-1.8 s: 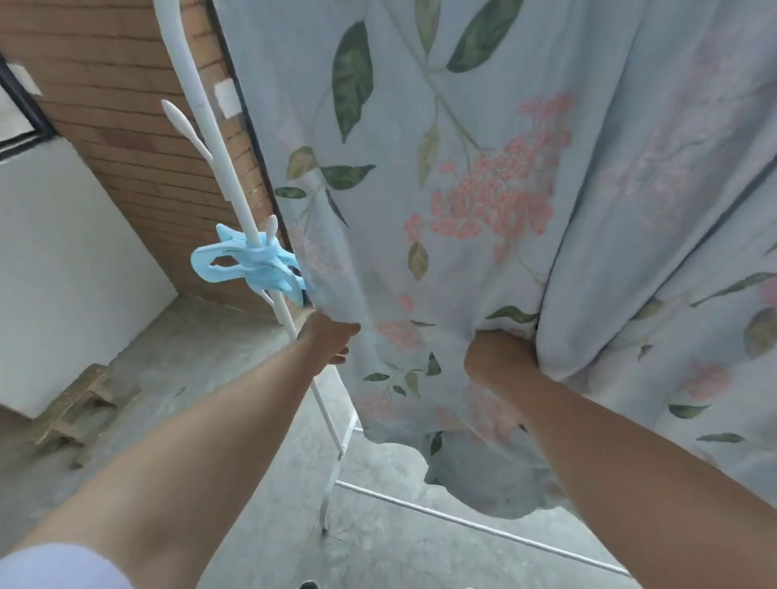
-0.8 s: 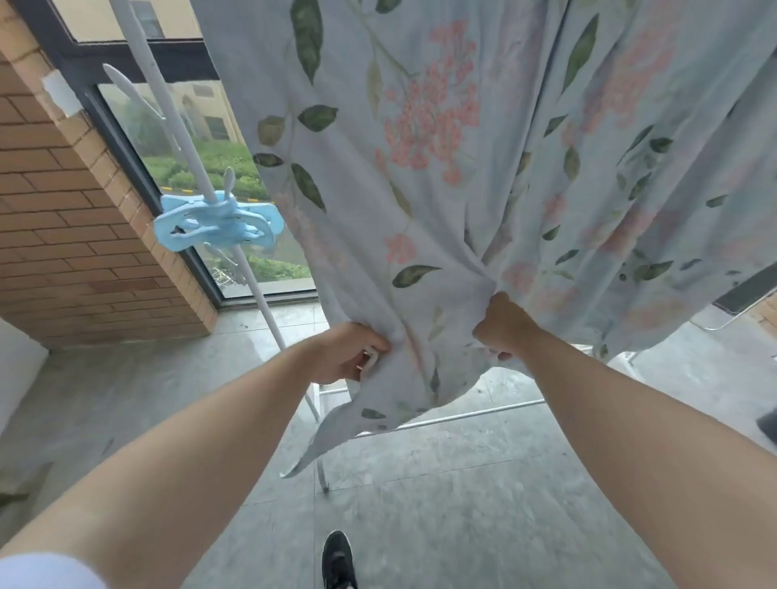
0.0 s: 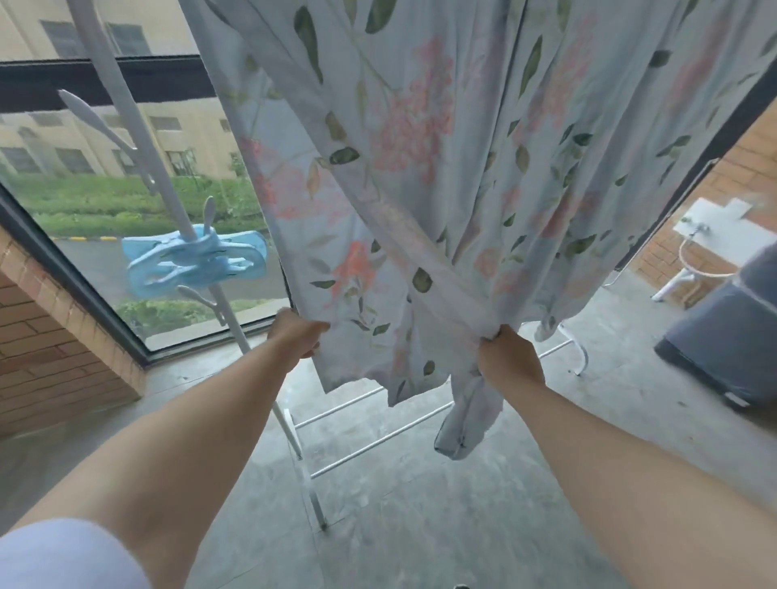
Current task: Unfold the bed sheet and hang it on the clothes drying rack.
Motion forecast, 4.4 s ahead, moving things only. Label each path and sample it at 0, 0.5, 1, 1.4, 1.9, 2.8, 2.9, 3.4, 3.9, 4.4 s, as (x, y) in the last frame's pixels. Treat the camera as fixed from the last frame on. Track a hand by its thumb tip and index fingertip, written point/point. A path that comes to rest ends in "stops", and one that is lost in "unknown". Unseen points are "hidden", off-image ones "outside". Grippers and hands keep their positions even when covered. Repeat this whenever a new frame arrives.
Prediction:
light blue floral bed sheet: (461, 170) (442, 179) (434, 182) (432, 180) (453, 172) (531, 95) (543, 94) (542, 36) (448, 158) (430, 173)
left hand: (329, 324)/(311, 319) (329, 272)/(297, 261) (301, 280)/(302, 287) (285, 283)/(280, 294) (293, 304)/(311, 295) outside outside outside outside outside
right hand: (487, 342)/(490, 341) (491, 349)/(504, 350) (520, 358)/(519, 351) (477, 374)/(488, 372) (397, 371)/(399, 354) outside outside outside outside outside

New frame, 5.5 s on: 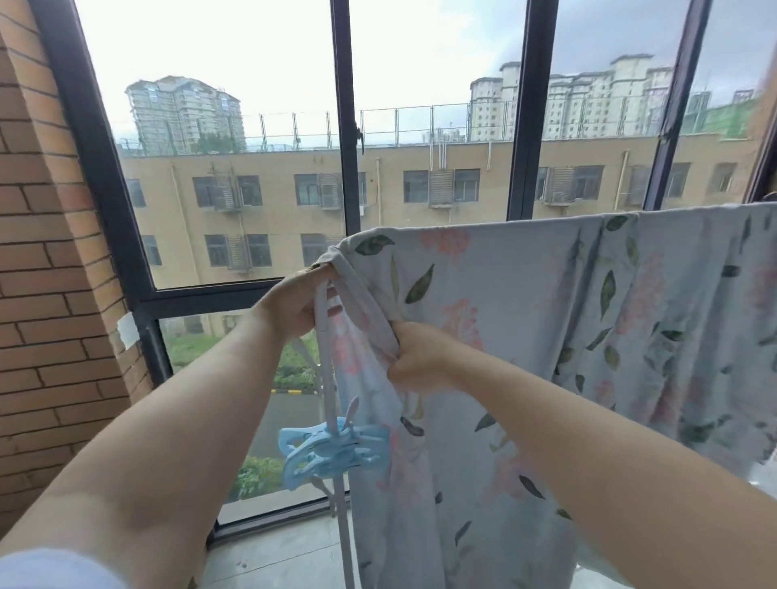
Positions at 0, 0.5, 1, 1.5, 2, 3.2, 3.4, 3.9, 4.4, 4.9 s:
light blue floral bed sheet: (565, 364) (485, 340) (441, 352) (472, 365) (519, 413) (519, 413) (519, 413) outside outside outside
left hand: (353, 269)/(355, 266) (218, 208)/(282, 234) (68, 270)/(172, 279) (131, 314)/(118, 305) (457, 306)/(466, 286) outside outside outside outside outside
right hand: (399, 367)/(381, 348) (263, 317)/(261, 319) (228, 318)/(220, 307) (301, 312)/(300, 299) (528, 289)/(518, 288) outside outside outside outside outside

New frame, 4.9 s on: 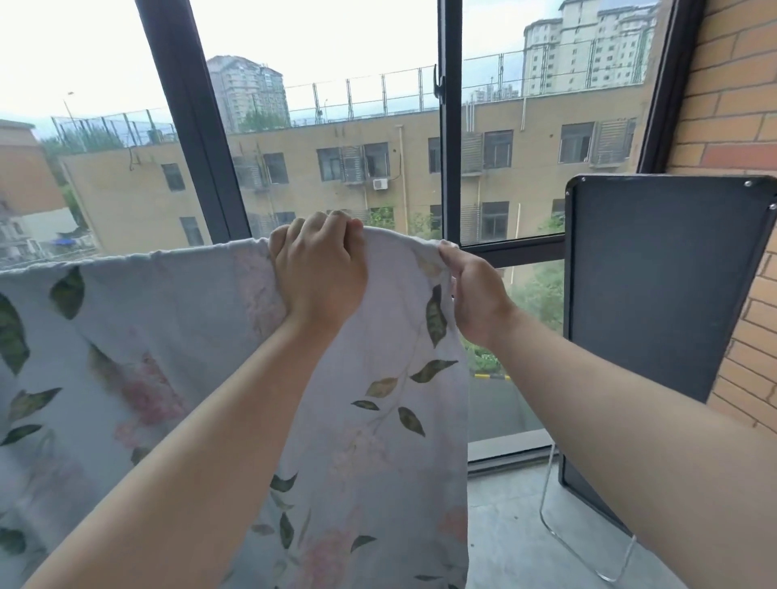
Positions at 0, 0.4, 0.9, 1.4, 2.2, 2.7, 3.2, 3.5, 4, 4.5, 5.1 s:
light blue floral bed sheet: (206, 389) (239, 390) (343, 352) (332, 377) (355, 400) (359, 348) (368, 366) (380, 367) (378, 373) (354, 393) (386, 352)
left hand: (346, 219)/(347, 237) (376, 194)/(379, 213) (512, 172)/(505, 193) (523, 226)/(505, 237) (505, 404)/(498, 396) (476, 377)/(480, 368) (429, 347)/(440, 350) (433, 353)/(436, 357) (420, 385)/(445, 412) (420, 392)/(425, 416) (460, 405)/(446, 388)
right hand: (441, 252)/(421, 260) (470, 213)/(463, 214) (597, 196)/(575, 205) (586, 284)/(578, 278) (524, 341)/(516, 338) (462, 366)/(461, 358) (399, 366)/(404, 354) (410, 390)/(393, 397) (403, 414)/(410, 420) (342, 411)/(334, 416) (461, 392)/(454, 390)

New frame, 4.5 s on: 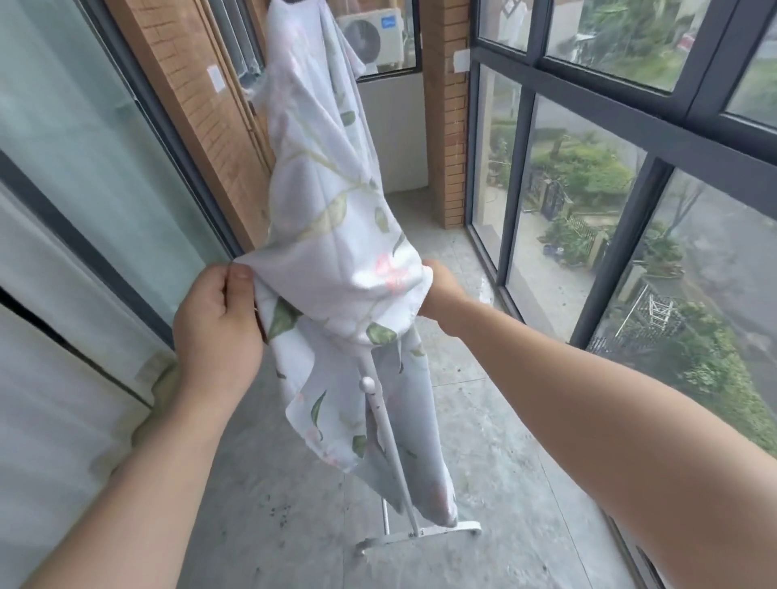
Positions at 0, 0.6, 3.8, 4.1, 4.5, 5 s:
light blue floral bed sheet: (346, 255) (371, 252) (303, 331) (324, 338) (370, 266) (256, 240)
left hand: (233, 264)/(249, 295) (344, 384)/(332, 343) unknown
right hand: (401, 283)/(402, 282) (470, 446)/(460, 426) outside/(210, 544) outside/(253, 544) (342, 379)/(358, 403) (508, 230)/(504, 254)

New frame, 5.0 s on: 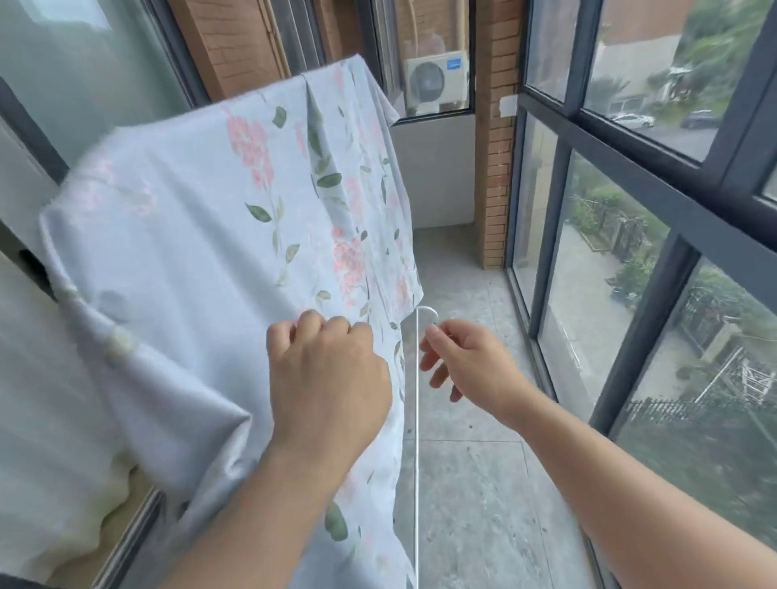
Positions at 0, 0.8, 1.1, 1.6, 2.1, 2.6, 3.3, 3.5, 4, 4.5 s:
light blue floral bed sheet: (267, 279) (267, 279) (303, 256) (279, 275) (272, 293) (279, 273) (274, 261) (274, 259) (287, 250) (297, 238)
left hand: (357, 353)/(358, 363) (361, 134)/(356, 126) (323, 85)/(317, 79) (291, 69)/(284, 97) (286, 62)/(277, 98) (310, 59)/(291, 81) (291, 65)/(292, 97) (321, 57)/(312, 80) (323, 57)/(320, 87) (342, 53)/(332, 72)
right hand: (430, 327)/(424, 353) (419, 156)/(418, 176) (385, 99)/(383, 115) (293, 59)/(316, 86) (301, 62)/(313, 88) (303, 59)/(322, 83) (328, 56)/(337, 76) (323, 59)/(325, 80) (338, 50)/(346, 69) (336, 56)/(347, 68)

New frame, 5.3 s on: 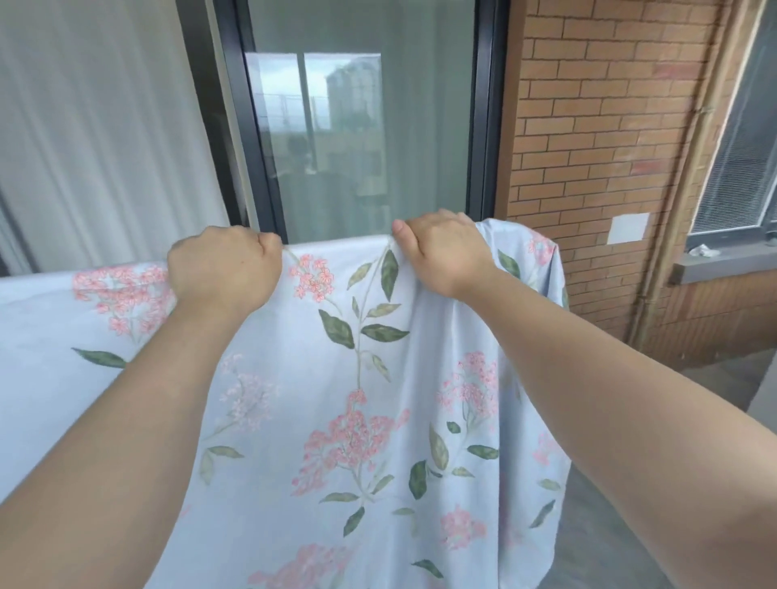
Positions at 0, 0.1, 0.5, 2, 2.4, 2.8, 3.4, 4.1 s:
light blue floral bed sheet: (291, 413) (298, 412) (341, 395) (379, 398) (255, 427) (67, 479) outside outside
left hand: (255, 228)/(245, 261) (318, 217)/(303, 250) (446, 215)/(418, 231) (414, 207)/(395, 230) (136, 234)/(137, 289) outside outside outside
right hand: (401, 221)/(411, 247) (414, 221)/(422, 242) (534, 247)/(524, 231) (442, 186)/(437, 197) (241, 226)/(262, 257) outside/(26, 286) outside outside

